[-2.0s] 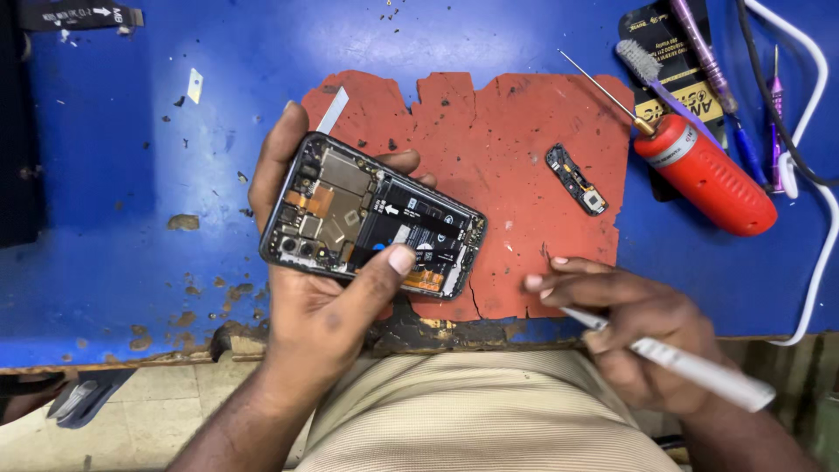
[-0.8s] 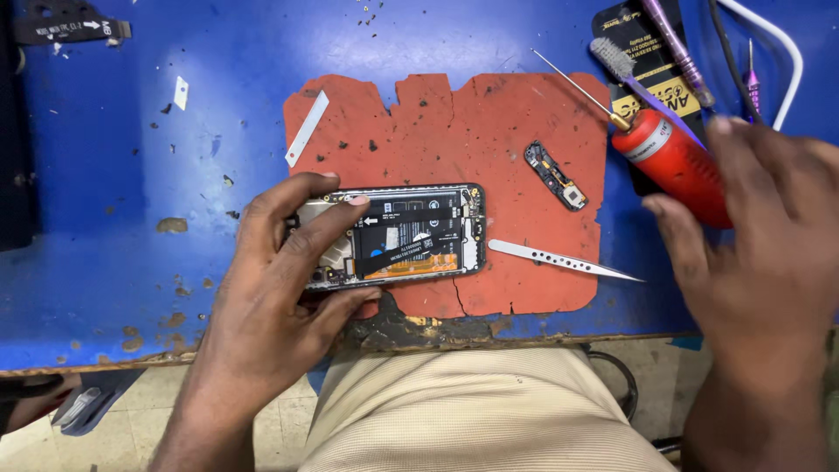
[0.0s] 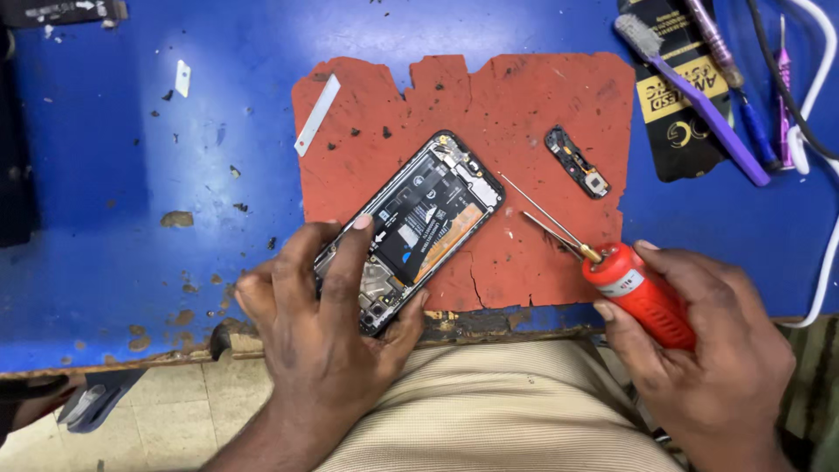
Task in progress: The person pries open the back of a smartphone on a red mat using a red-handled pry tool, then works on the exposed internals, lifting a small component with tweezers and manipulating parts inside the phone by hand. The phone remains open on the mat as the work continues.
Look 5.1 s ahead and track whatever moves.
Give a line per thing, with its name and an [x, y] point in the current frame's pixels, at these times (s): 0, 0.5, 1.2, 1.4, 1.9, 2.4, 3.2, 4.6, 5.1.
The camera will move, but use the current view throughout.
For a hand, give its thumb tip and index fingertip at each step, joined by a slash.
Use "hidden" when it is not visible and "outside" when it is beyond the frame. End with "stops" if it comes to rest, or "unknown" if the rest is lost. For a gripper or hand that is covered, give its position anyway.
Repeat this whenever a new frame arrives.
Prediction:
opened smartphone: [406, 233] [414, 238] [418, 240] [420, 243] [426, 252] [422, 252] [421, 246] [421, 239] [422, 239]
red-handled rotary pry tool: [642, 299] [631, 305] [636, 308] [636, 308] [633, 304] [624, 286] [628, 295] [604, 262] [603, 262]
left hand: [414, 296]/[359, 228] [428, 299]/[363, 236] [435, 300]/[367, 241] [438, 300]/[366, 240] [468, 300]/[382, 240] [474, 301]/[386, 226] [452, 304]/[369, 237] [441, 303]/[376, 229] [441, 302]/[375, 229]
right hand: [604, 300]/[652, 252] [607, 307]/[643, 259] [614, 309]/[651, 261] [616, 312]/[651, 261] [616, 309]/[650, 256] [609, 293]/[638, 235] [611, 301]/[640, 243] [593, 269]/[620, 207] [587, 270]/[616, 209]

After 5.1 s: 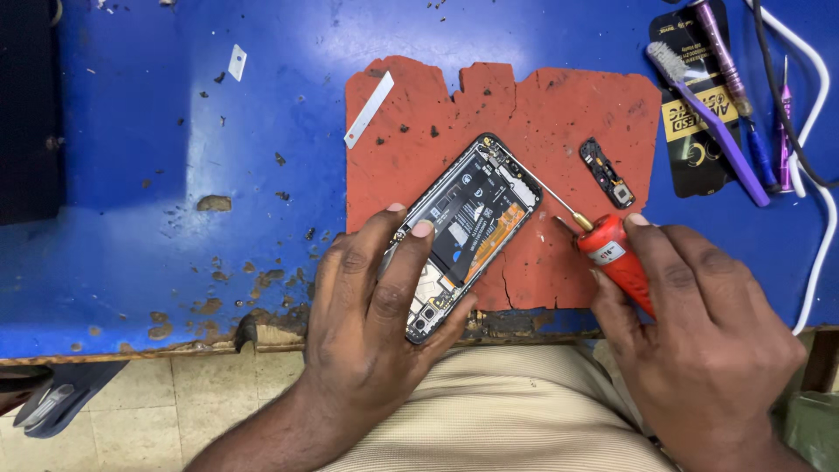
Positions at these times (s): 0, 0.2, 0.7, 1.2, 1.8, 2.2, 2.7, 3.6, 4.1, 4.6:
opened smartphone: [456, 239] [456, 238] [443, 228] [428, 217] [427, 212] [432, 211] [431, 210] [431, 207] stops
red-handled rotary pry tool: [625, 269] [620, 268] [642, 255] [650, 246] [659, 231] [694, 189] [689, 177] [558, 171] [518, 165] [450, 50]
left hand: [465, 303]/[419, 225] [466, 304]/[420, 226] [443, 293]/[397, 203] [420, 283]/[386, 177] [407, 278]/[389, 177] [398, 271]/[397, 194] [385, 264]/[396, 178] [412, 283]/[433, 220] [419, 284]/[434, 219] [426, 284]/[436, 222]
right hand: [605, 277]/[640, 220] [603, 277]/[636, 220] [622, 264]/[653, 200] [632, 252]/[661, 195] [651, 249]/[666, 185] [684, 205]/[684, 140] [681, 203]/[671, 137] [555, 201]/[543, 136] [518, 196]/[496, 128] [493, 59]/[441, 22]

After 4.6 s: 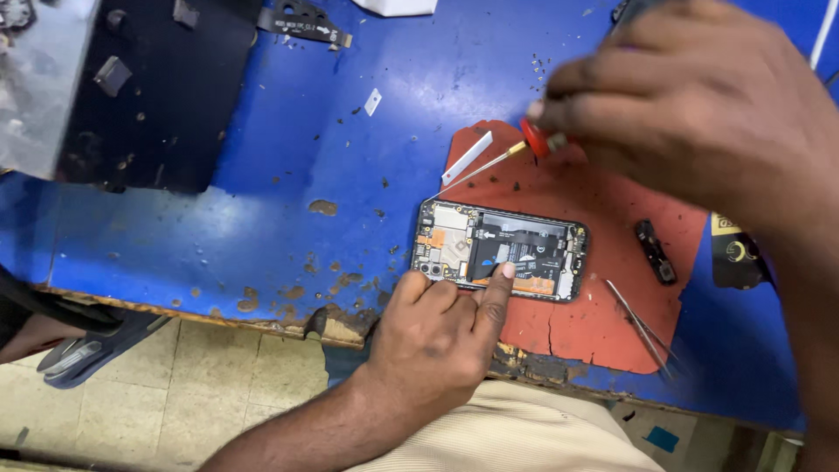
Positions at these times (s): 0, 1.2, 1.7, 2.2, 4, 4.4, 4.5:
opened smartphone: [499, 252] [501, 253] [500, 252] [500, 252] [510, 258] [525, 269] [526, 270]
red-handled rotary pry tool: [551, 134] [579, 171] [577, 173] [600, 227] outside stops
left hand: [476, 320]/[499, 268] [479, 330]/[501, 268] [479, 329]/[501, 268] [478, 325]/[500, 270] [461, 303]/[459, 207] [464, 312]/[469, 217] [463, 312]/[468, 217]
right hand: [584, 147]/[550, 112] [592, 201]/[564, 157] [584, 205]/[559, 161] [604, 256]/[593, 206] outside [779, 271]/[781, 255] [677, 320]/[704, 297]

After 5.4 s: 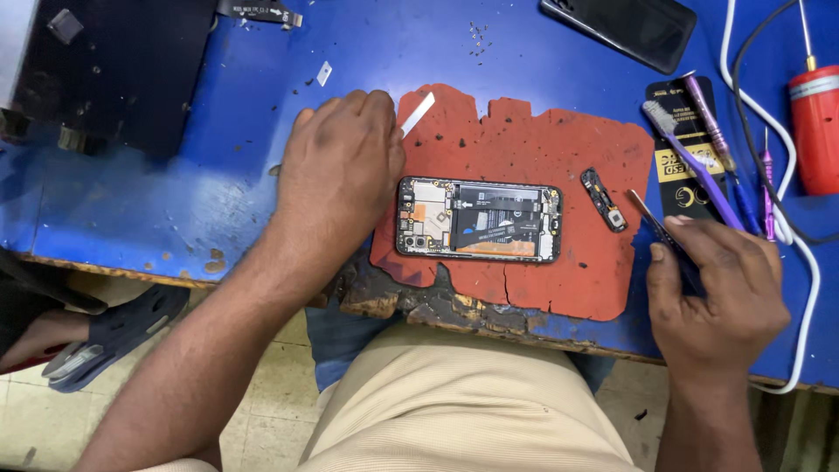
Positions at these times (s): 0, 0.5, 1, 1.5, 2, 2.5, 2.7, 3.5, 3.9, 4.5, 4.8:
opened smartphone: [478, 220] [478, 220] [478, 220] [475, 228] [493, 231] [524, 241] stops
metal tweezers: [666, 239] [667, 238] [694, 202] [694, 202] [694, 202] [694, 202] [694, 202] [593, 243] [558, 257] [641, 247] [675, 243]
long silver cutter blade: [413, 119] [412, 108] [524, 185] [618, 250] [603, 243] [537, 264] [505, 274] [548, 249] hidden hidden hidden
left hand: [398, 136]/[384, 130] [399, 133]/[380, 134] [518, 321]/[517, 305] [411, 277]/[412, 183] [425, 275]/[431, 184] [456, 280]/[467, 190] [482, 301]/[484, 253] [523, 257]/[531, 248] [527, 260]/[528, 259] [600, 339]/[578, 328] [611, 326]/[600, 310]
right hand: [665, 247]/[674, 230] [665, 251]/[676, 242] [559, 323]/[564, 313] [614, 264]/[631, 230] [610, 261]/[617, 226] [565, 278]/[571, 255] [517, 315]/[535, 297] [649, 253]/[640, 237] [541, 262]/[531, 217] [606, 321]/[587, 345] [663, 291]/[649, 289]

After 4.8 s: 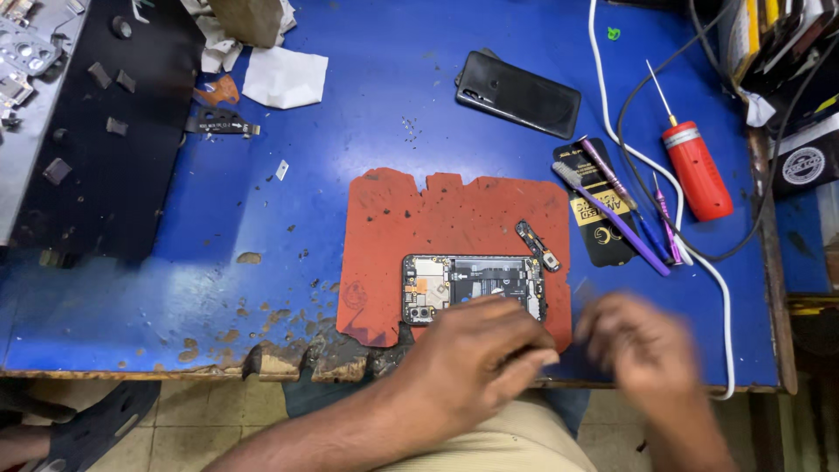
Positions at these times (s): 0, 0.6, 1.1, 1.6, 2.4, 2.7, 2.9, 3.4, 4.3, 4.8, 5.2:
metal tweezers: [597, 279] [646, 266] stops
long silver cutter blade: hidden [468, 365] [441, 286] [427, 284] hidden hidden hidden hidden hidden hidden hidden
left hand: [550, 359]/[539, 347] [460, 374]/[447, 363] [412, 343]/[412, 317] [404, 358]/[426, 315] [407, 357]/[430, 321] [410, 356]/[428, 323] [409, 354]/[431, 320] [405, 361]/[430, 318] stops
right hand: [604, 320]/[592, 320] [475, 377]/[477, 350] [451, 284]/[448, 264] [434, 284]/[438, 269] [428, 281]/[431, 266] [425, 283]/[431, 270] [427, 281]/[432, 268] [433, 282]/[434, 267] stops

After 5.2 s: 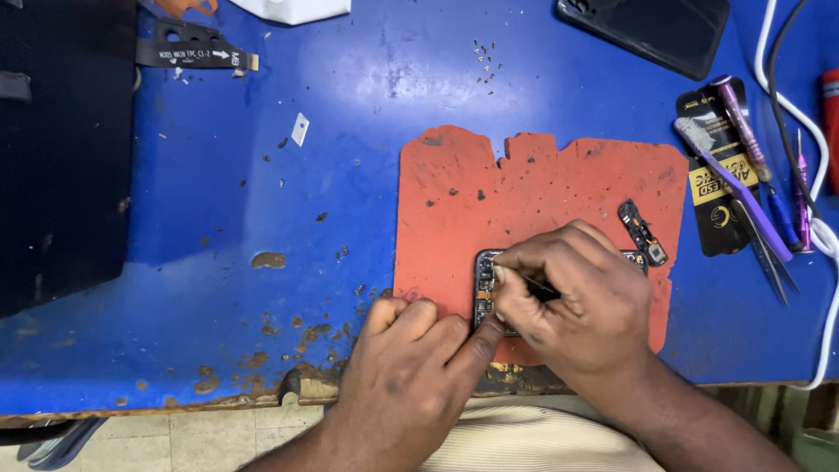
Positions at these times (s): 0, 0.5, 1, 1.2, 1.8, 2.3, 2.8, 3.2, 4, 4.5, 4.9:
left hand: [464, 364]/[498, 310] [464, 365]/[495, 313] [482, 340]/[455, 303] [481, 340]/[459, 302] [480, 341]/[455, 296] [480, 342]/[454, 291] [479, 344]/[454, 294] [480, 343]/[455, 293] [480, 345]/[456, 290] [480, 347]/[458, 257] [481, 344]/[468, 258]
right hand: [507, 267]/[511, 259] [507, 266]/[512, 255] [500, 289]/[499, 274] [502, 276]/[503, 260] [502, 292]/[501, 277] [501, 298]/[498, 282] [498, 307]/[500, 288] [502, 303]/[504, 283] [495, 312]/[498, 294] [493, 330]/[496, 312] [496, 327]/[495, 310]

